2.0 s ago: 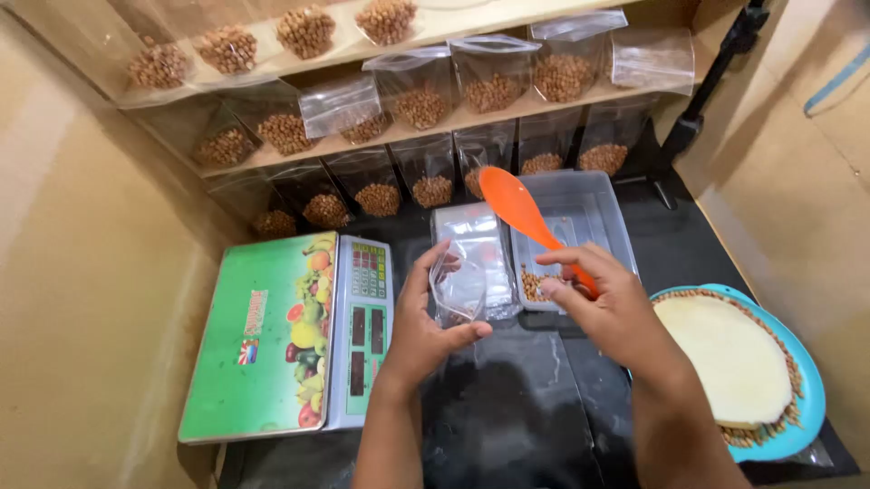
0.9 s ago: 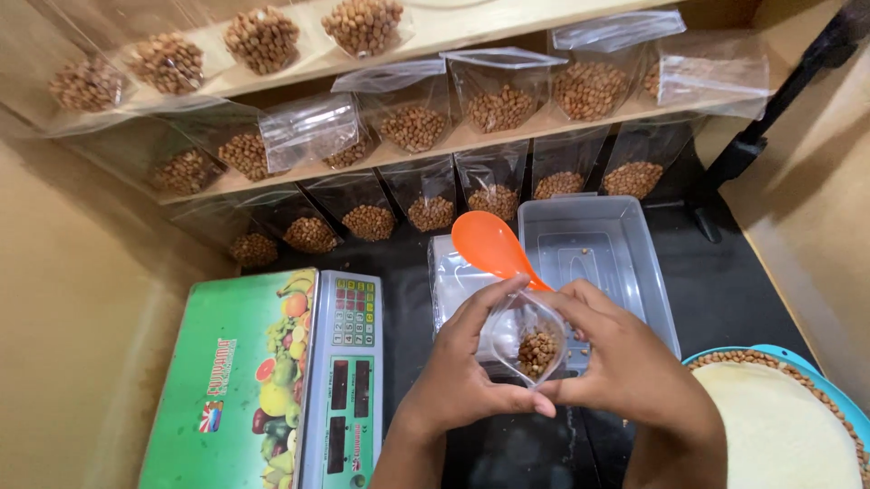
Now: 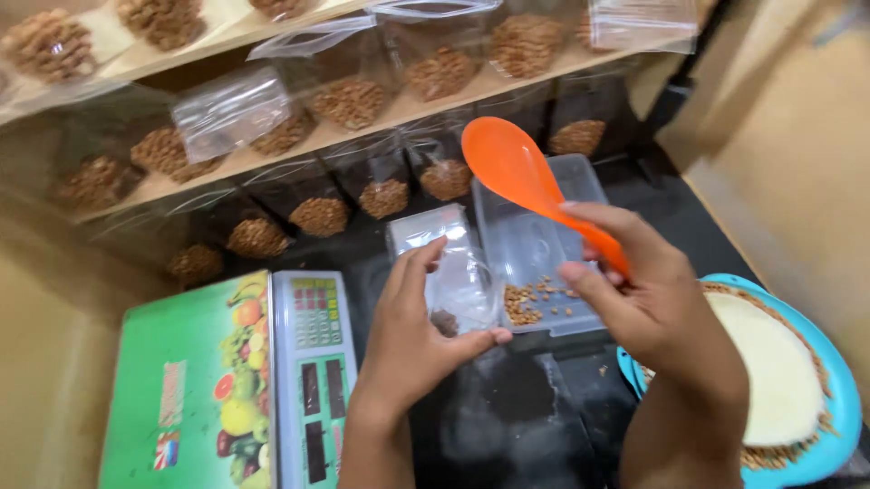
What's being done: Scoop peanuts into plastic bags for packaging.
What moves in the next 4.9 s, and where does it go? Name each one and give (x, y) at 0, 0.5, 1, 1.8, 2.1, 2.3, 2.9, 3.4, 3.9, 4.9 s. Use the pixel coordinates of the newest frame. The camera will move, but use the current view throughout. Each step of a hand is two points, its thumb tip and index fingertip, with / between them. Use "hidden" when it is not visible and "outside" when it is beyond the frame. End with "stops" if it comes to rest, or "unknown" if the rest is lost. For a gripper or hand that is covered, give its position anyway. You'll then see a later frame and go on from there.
orange plastic spoon: (530, 181) (521, 221) (515, 230) (510, 242) (509, 245) (509, 244) (516, 242) (516, 242) (515, 241) (514, 249)
clear zip bag with a few peanuts: (459, 299) (533, 328) (568, 339) (570, 347) (571, 351) (572, 352) (581, 360) (575, 350) (578, 362) (568, 354)
left hand: (508, 342)/(442, 241) (555, 386)/(512, 268) (586, 400)/(550, 279) (590, 409)/(554, 284) (592, 416)/(553, 286) (590, 417)/(552, 287) (593, 418)/(553, 288) (589, 406)/(549, 283) (608, 431)/(553, 290) (592, 413)/(557, 285)
right hand: (567, 274)/(570, 217) (560, 316)/(564, 274) (567, 305)/(563, 271) (564, 305)/(566, 279) (563, 310)/(568, 284) (562, 311)/(566, 283) (567, 311)/(574, 285) (563, 308)/(567, 281) (563, 309)/(568, 284) (562, 316)/(568, 289)

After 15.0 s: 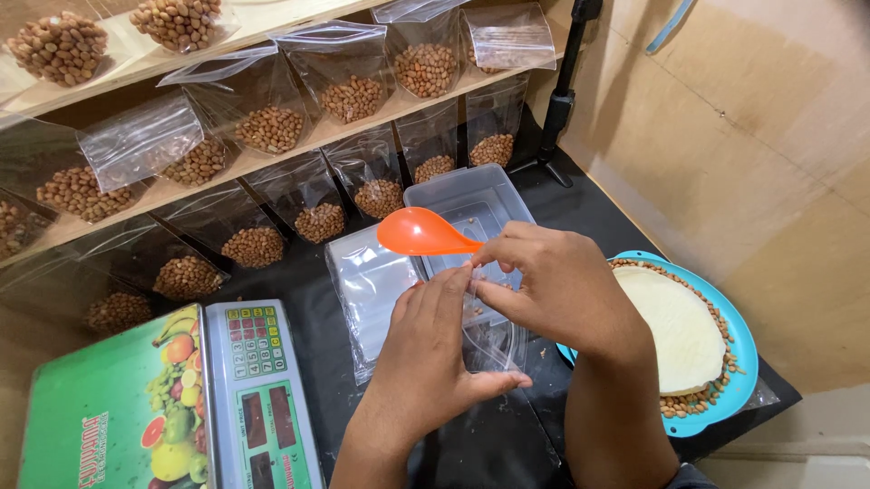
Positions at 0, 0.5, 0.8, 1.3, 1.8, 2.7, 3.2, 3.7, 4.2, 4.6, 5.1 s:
orange plastic spoon: (431, 235) (431, 235) (431, 235) (430, 235) (430, 236) (430, 236) (429, 236) (429, 238) (428, 237) (429, 230) (454, 224)
clear zip bag with a few peanuts: (493, 333) (494, 332) (493, 333) (493, 332) (493, 333) (492, 334) (492, 333) (492, 334) (491, 331) (494, 331) (402, 382)
left hand: (527, 390)/(468, 259) (525, 390)/(465, 261) (526, 391)/(466, 261) (525, 392)/(465, 261) (525, 392)/(465, 261) (525, 390)/(465, 260) (525, 391)/(465, 261) (526, 393)/(465, 262) (524, 391)/(461, 262) (522, 382)/(466, 256) (460, 406)/(360, 319)
right hand: (477, 287)/(479, 265) (477, 286)/(480, 263) (476, 287)/(479, 265) (476, 288)/(478, 264) (477, 288)/(479, 264) (477, 287)/(477, 265) (476, 287)/(478, 264) (477, 288)/(477, 266) (476, 283)/(476, 262) (476, 277)/(479, 255) (511, 285)/(499, 252)

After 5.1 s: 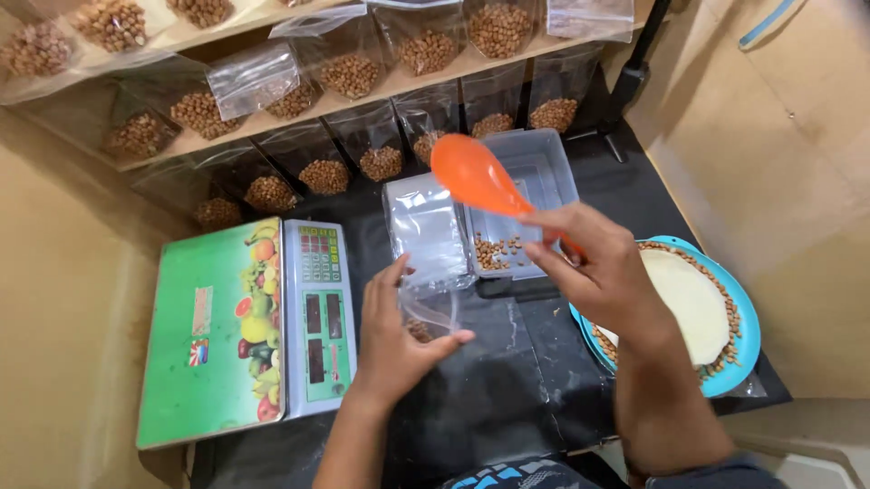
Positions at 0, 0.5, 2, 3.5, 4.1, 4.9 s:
orange plastic spoon: (492, 189) (618, 265) (570, 228) (517, 222) (511, 217) (499, 255)
clear zip bag with a few peanuts: (428, 310) (450, 280) (412, 299) stops
left hand: (471, 338)/(402, 254) (492, 311)/(425, 230) (447, 328)/(385, 251) stops
right hand: (531, 248)/(526, 219) (664, 283)/(662, 268) (602, 232)/(612, 230) (546, 228)/(555, 227) (536, 224)/(547, 221) (527, 262)/(538, 262)

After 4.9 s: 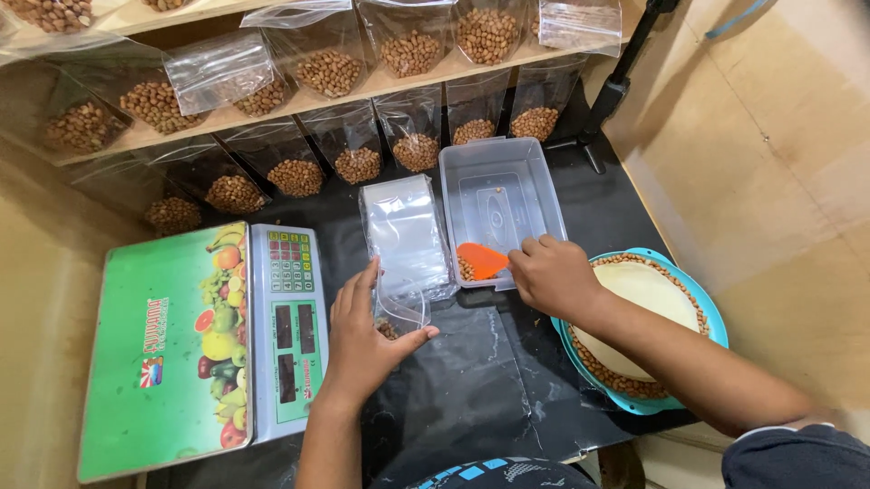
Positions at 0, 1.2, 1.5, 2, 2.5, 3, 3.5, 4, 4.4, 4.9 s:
orange plastic spoon: (485, 261) (600, 174) (598, 225) (500, 278) (510, 268) (557, 254) (593, 237) (611, 237) (631, 256) (658, 285)
clear zip bag with a few peanuts: (401, 310) (400, 310) (400, 309) (418, 309) (442, 308) (449, 308) (451, 309) (463, 310) (480, 320) (519, 303)
left hand: (435, 334)/(375, 258) (435, 337)/(377, 259) (435, 338)/(377, 263) (450, 341)/(398, 263) (468, 344)/(418, 261) (476, 346)/(431, 262) (480, 348)/(435, 260) (486, 351)/(449, 261) (498, 358)/(465, 274) (539, 342)/(506, 248)
right hand: (513, 268)/(525, 268) (646, 197)/(640, 195) (646, 242)/(645, 241) (539, 292)/(539, 285) (550, 285)/(550, 280) (603, 270)/(603, 268) (636, 263)/(636, 258) (657, 265)/(655, 260) (674, 284)/(673, 282) (706, 309)/(706, 304)

